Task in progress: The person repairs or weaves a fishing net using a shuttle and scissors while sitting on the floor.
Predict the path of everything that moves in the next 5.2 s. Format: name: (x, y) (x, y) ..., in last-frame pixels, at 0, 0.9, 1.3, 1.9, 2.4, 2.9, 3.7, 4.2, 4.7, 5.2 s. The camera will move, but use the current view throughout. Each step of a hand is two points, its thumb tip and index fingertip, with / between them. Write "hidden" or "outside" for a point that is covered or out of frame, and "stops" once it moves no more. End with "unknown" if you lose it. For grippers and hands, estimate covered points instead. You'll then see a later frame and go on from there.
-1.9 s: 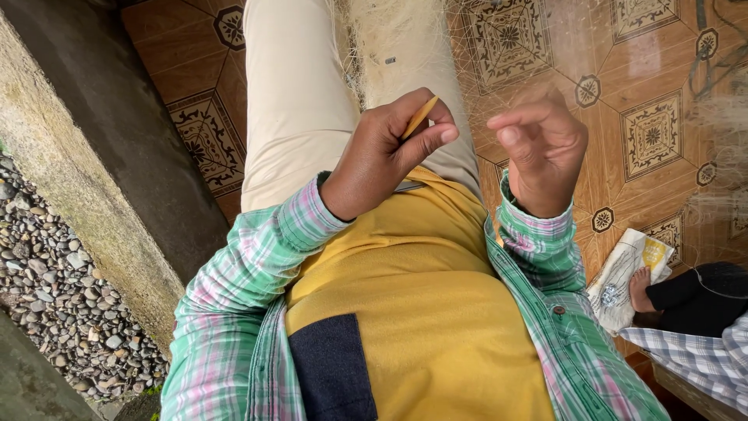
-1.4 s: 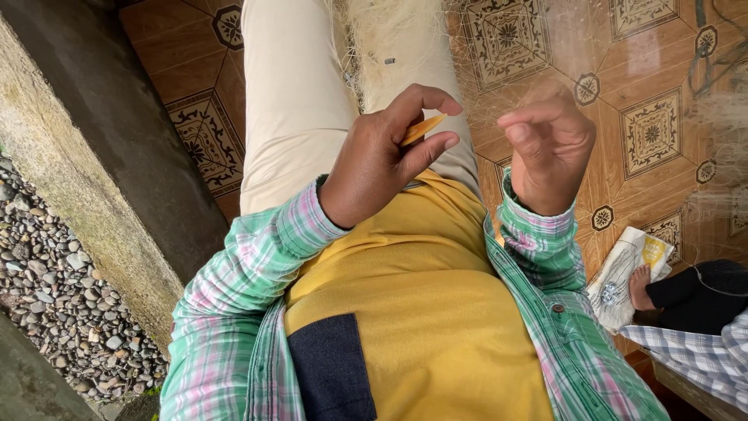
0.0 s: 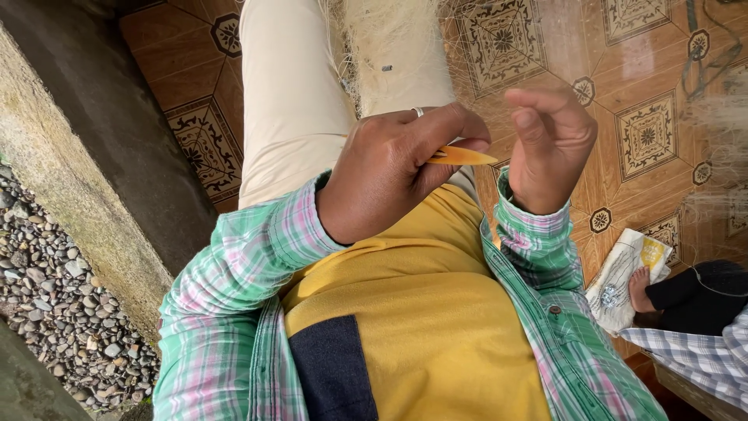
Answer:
orange netting shuttle: (438, 156) (433, 118) (434, 123) (429, 120) (434, 114) (429, 106) (383, 137) (386, 172) (348, 91) (417, 147)
translucent fishing net: (462, 49) (469, 44) (471, 47) (469, 46) (472, 46) (477, 44) (451, 41) (447, 43) (458, 41) (455, 48)
left hand: (465, 154)/(477, 145) (484, 123)/(483, 93) (479, 125)/(455, 123) (473, 120)/(446, 121) (495, 128)/(488, 101) (486, 108)/(478, 108) (436, 140)/(422, 111) (415, 167)/(415, 157) (340, 98)/(367, 38) (444, 143)/(437, 139)
right hand: (523, 110)/(514, 98) (517, 118)/(502, 110) (517, 113)/(505, 103) (501, 128)/(497, 125) (489, 116)/(491, 116) (484, 114)/(479, 116) (479, 127)/(477, 128) (484, 130)/(478, 134) (496, 125)/(491, 124) (496, 127)/(490, 126)

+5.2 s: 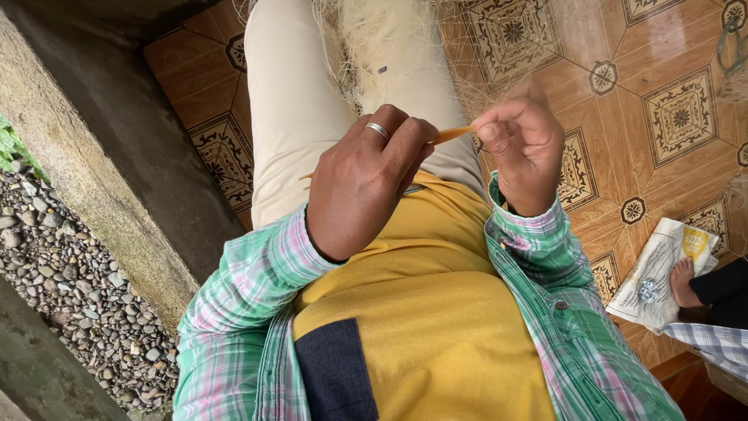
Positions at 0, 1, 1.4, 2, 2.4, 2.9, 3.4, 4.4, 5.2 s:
orange netting shuttle: (403, 149) (430, 140) (445, 145) (521, 180) (532, 230) (441, 219) (433, 164) (430, 151) (432, 149)
translucent fishing net: (438, 49) (448, 46) (458, 40) (442, 39) (432, 42) (434, 48) (431, 53) (436, 54) (438, 55)
left hand: (430, 143)/(422, 140) (462, 134)/(451, 136) (466, 145)/(508, 122) (571, 243)/(567, 249) (561, 288)/(556, 315) (449, 230)/(470, 215) (442, 154)/(444, 129) (430, 148)/(446, 140) (433, 143)/(449, 143)
right hand: (484, 123)/(481, 122) (485, 135)/(488, 133) (480, 148)/(477, 148) (475, 141)/(471, 142) (492, 119)/(486, 122) (494, 107)/(495, 113) (490, 115)/(493, 121) (487, 125)/(483, 128) (482, 141)/(477, 141)

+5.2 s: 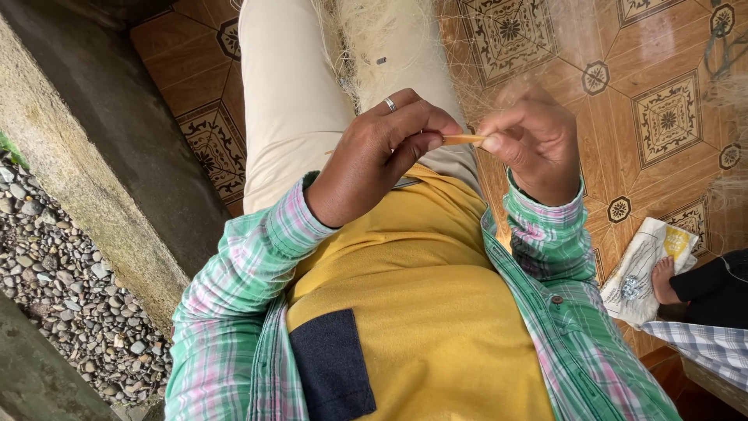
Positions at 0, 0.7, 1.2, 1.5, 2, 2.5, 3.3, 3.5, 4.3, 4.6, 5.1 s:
orange netting shuttle: (437, 140) (480, 156) (446, 204) (414, 154) (393, 202) (402, 154) (402, 163) (400, 160) (399, 164) (405, 168) (408, 175)
left hand: (439, 134)/(455, 134) (505, 170)/(514, 158) (432, 212)/(455, 196) (447, 158)/(433, 102) (454, 207)/(422, 202) (430, 139)/(451, 117) (434, 150)/(423, 148) (431, 147)/(420, 150) (437, 148)/(428, 155) (442, 155)/(435, 160) (450, 174)/(436, 173)
right hand: (485, 134)/(480, 134) (472, 130)/(478, 134) (480, 96)/(477, 100) (478, 104)/(473, 106) (478, 107)/(473, 111) (467, 123)/(463, 124) (465, 125)/(462, 121) (462, 126)/(461, 121) (479, 136)/(460, 132) (469, 123)/(459, 128) (464, 118)/(458, 124)

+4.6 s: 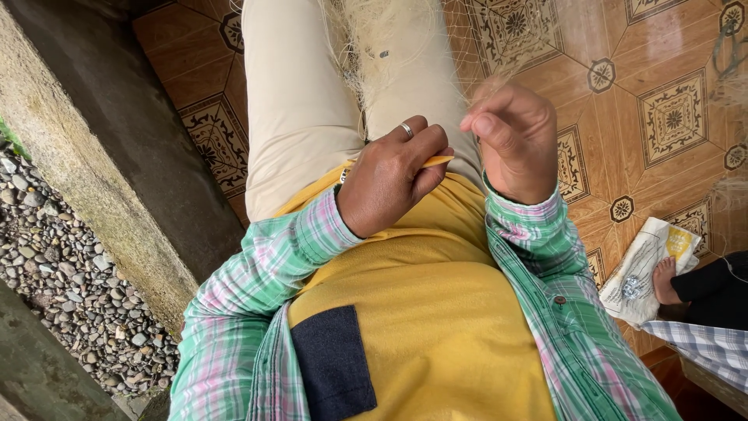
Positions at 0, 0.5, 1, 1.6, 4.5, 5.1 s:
orange netting shuttle: (409, 164) (412, 171) (409, 168) (368, 134) (357, 213) (326, 106)
translucent fishing net: (444, 41) (445, 37) (449, 30) (454, 29) (491, 95) (429, 39)
left hand: (447, 151)/(439, 156) (454, 170)/(440, 169) (441, 168)/(442, 163) (378, 88)/(396, 84) (410, 235)/(401, 219) (359, 75)/(353, 86)
right hand: (474, 118)/(464, 124) (469, 114)/(463, 120) (469, 125)/(470, 124) (495, 127)/(492, 128) (688, 323)/(676, 329) (565, 58)/(492, 48)

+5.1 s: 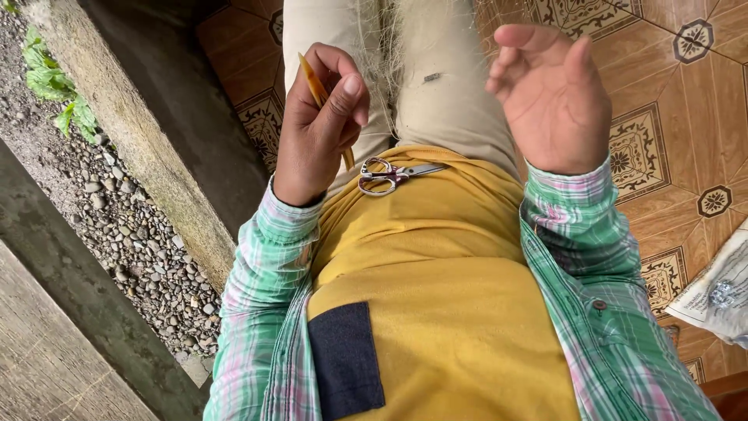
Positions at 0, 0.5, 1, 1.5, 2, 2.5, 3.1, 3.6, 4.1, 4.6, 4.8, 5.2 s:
orange netting shuttle: (327, 109) (322, 90) (306, 101) (326, 196) (358, 108) (399, 86) (329, 88) (333, 199) (351, 210) (328, 220) (324, 219) (272, 204)
translucent fishing net: (427, 35) (439, 32) (449, 31) (457, 24) (474, 14) (482, 14) (450, 30) (455, 24) (451, 27) outside outside outside
left hand: (356, 78)/(354, 88) (349, 52)/(347, 62) (346, 91)/(333, 77) (366, 212)/(372, 202) (407, 114)/(402, 75) (446, 82)/(431, 88) (376, 82)/(369, 87) (388, 224)/(370, 215) (405, 240)/(392, 228) (380, 230)/(375, 231) (379, 230)/(370, 232) (342, 206)/(342, 220)
right hand: (586, 42)/(507, 35) (517, 93)/(511, 68) (531, 98)/(540, 77) (557, 79)/(571, 63) (549, 93)/(571, 50) (547, 101)/(565, 69) (529, 75)/(540, 56) (545, 67)/(570, 15) (545, 65)/(566, 47) (566, 66)/(562, 87) (557, 72)/(530, 55) (550, 90)/(563, 69)

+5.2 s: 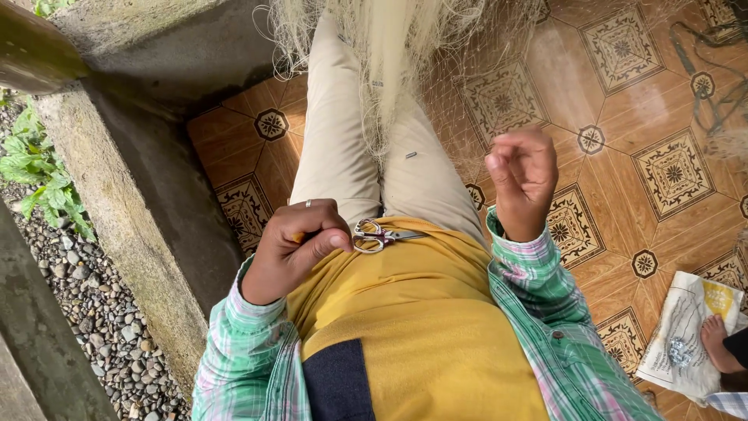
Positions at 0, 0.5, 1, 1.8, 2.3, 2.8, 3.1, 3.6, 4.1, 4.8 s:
orange netting shuttle: (292, 236) (307, 213) (358, 222) (352, 192) (468, 269) (408, 182) (413, 170) (395, 147) (380, 150) (353, 189)
translucent fishing net: (421, 64) (442, 59) (451, 103) (446, 122) (445, 119) (441, 119) (444, 122) (441, 122) (426, 114) (402, 109)
left hand: (351, 234)/(349, 251) (296, 193)/(326, 225) (385, 213)/(394, 235) (373, 172)/(401, 198) (510, 275)/(506, 269) (442, 170)/(455, 161) (453, 166)/(442, 165) (428, 139)/(421, 150) (408, 136)/(407, 150) (378, 169)/(381, 179)
right hand: (495, 154)/(500, 140) (514, 143)/(520, 137) (527, 124)/(526, 132) (517, 155)/(500, 143) (505, 151)/(498, 144) (489, 161)/(484, 159) (471, 164)/(468, 157) (489, 148)/(474, 139) (504, 136)/(500, 141) (413, 145)/(412, 143)

